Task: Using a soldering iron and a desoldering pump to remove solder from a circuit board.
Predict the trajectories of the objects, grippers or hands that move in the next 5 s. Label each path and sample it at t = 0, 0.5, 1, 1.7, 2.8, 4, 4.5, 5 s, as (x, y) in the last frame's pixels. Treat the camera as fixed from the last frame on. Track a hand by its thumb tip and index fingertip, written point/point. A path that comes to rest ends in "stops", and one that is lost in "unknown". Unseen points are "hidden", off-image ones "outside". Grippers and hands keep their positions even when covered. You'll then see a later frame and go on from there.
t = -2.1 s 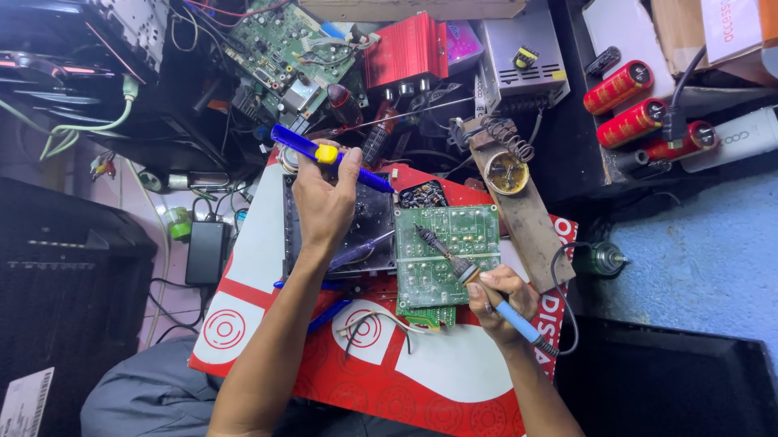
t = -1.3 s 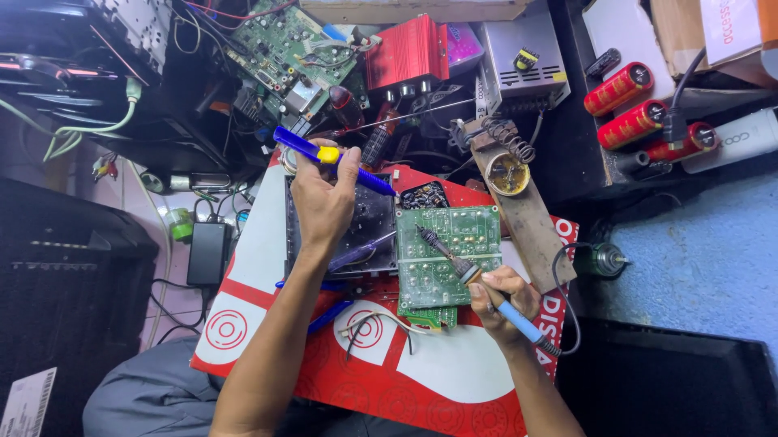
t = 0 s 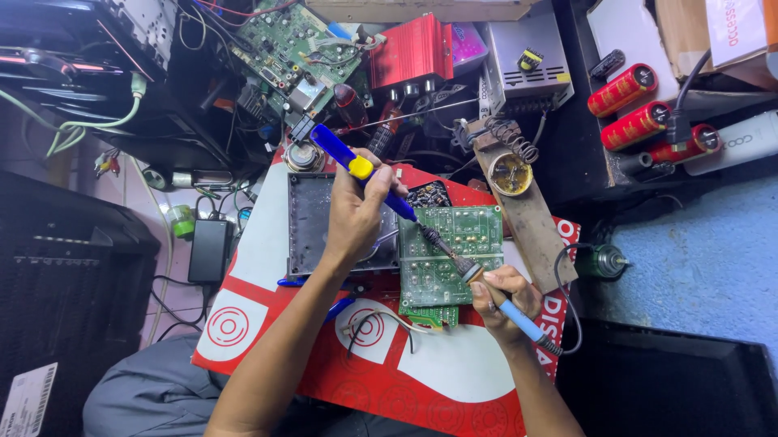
blue desoldering pump with yellow plunger: (373, 181) (377, 185) (353, 176) (347, 174) (370, 182) (351, 175) stops
left hand: (387, 171)/(380, 162) (399, 178)/(392, 169) (378, 170)/(371, 161) (360, 155)/(353, 151) (388, 168)/(380, 167) (353, 152)/(353, 152) stops
right hand: (474, 280)/(485, 283) (474, 280)/(485, 283) (476, 280)/(486, 283) (482, 277)/(489, 277) (487, 275)/(492, 276) stops

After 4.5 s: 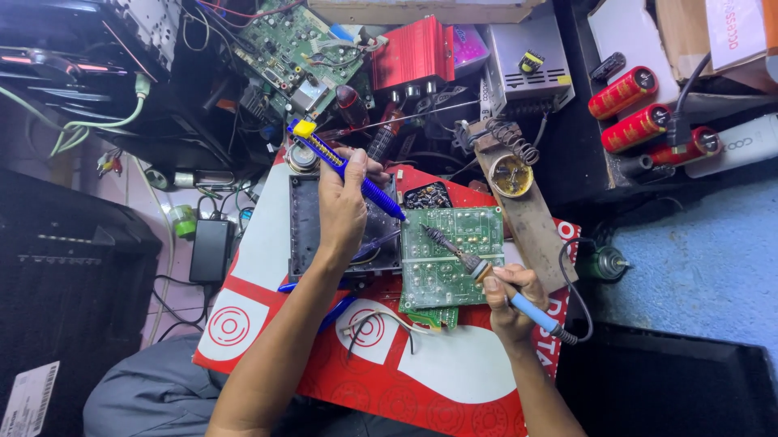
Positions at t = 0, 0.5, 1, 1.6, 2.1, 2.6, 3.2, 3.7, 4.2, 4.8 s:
blue desoldering pump with yellow plunger: (354, 176) (353, 176) (353, 176) (355, 175) (358, 177) (359, 178) (359, 178) (360, 179) (360, 181) (369, 189)
soldering iron with light blue handle: (496, 283) (496, 282) (496, 281) (487, 285) (483, 283) (478, 283) (476, 284) stops
left hand: (356, 152)/(356, 154) (358, 153)/(358, 154) (359, 153)/(357, 154) (360, 153)/(360, 156) (368, 156)/(365, 161) (370, 154)/(367, 160) (372, 154)/(367, 161) (373, 154)/(368, 162) (377, 155)/(372, 165) (389, 163)/(381, 177)
right hand: (491, 276)/(496, 277) (490, 276)/(494, 276) (489, 274)/(494, 273) (468, 281)/(481, 274) (462, 282)/(479, 272) (466, 283)/(473, 273) (466, 283)/(472, 273) (455, 287)/(465, 277) stops

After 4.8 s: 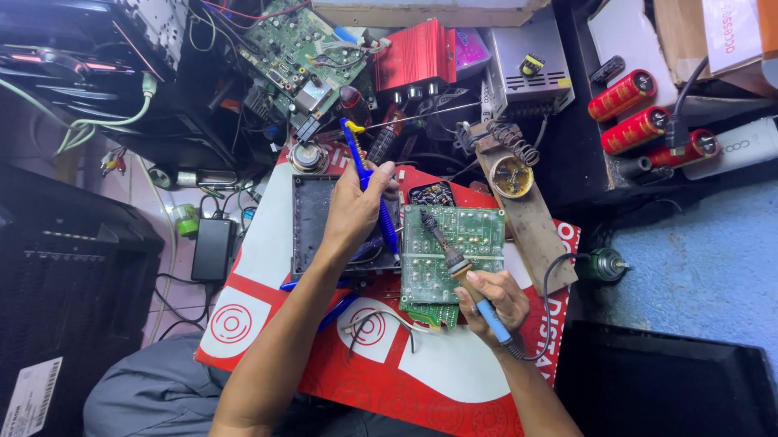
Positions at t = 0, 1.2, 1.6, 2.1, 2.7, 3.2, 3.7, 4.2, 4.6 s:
left hand: (391, 163)/(383, 177) (395, 164)/(386, 177) (397, 168)/(386, 180) (401, 172)/(388, 185) stops

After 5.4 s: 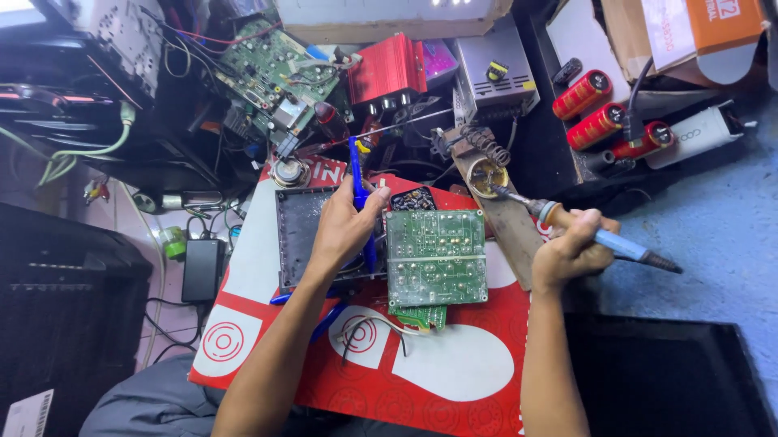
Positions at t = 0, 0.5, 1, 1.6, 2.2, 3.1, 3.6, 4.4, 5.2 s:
soldering iron with light blue handle: (579, 227) (578, 199) (569, 197) (567, 194) (564, 193) stops
right hand: (599, 212)/(577, 216) (589, 179)/(571, 195) (574, 176)/(560, 194) (570, 173)/(558, 191) (570, 171)/(558, 188) (575, 170)/(559, 188) stops

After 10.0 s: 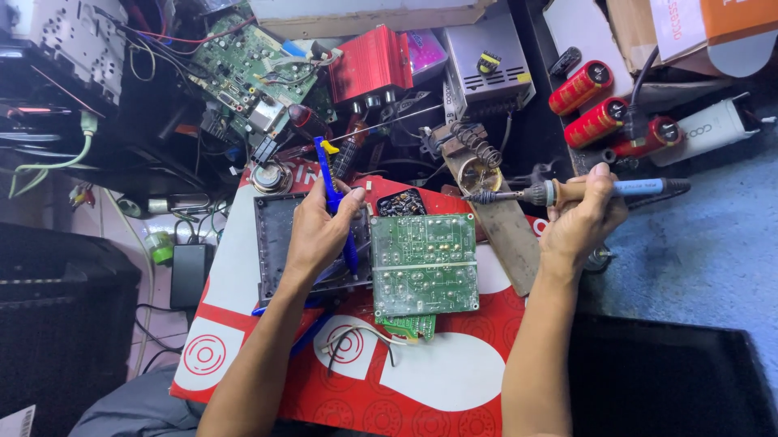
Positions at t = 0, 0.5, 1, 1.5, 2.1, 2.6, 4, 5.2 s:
blue desoldering pump with yellow plunger: (336, 205) (332, 205) (319, 203) (309, 192) (312, 193) stops
soldering iron with light blue handle: (576, 191) (557, 191) (506, 191) (494, 187) (489, 229) (487, 236) (560, 228) (541, 223)
left hand: (360, 192)/(351, 196) (359, 188)/(352, 195) (352, 190)/(322, 174) (316, 170)/(305, 154) (312, 175)/(311, 171) (318, 173)/(315, 171) stops
right hand: (604, 169)/(575, 183) (582, 166)/(556, 184) (507, 169)/(493, 189) (484, 185)/(492, 180) (506, 217)/(487, 223) (502, 224)/(484, 227) (572, 225)/(564, 219) (544, 221)/(548, 219)

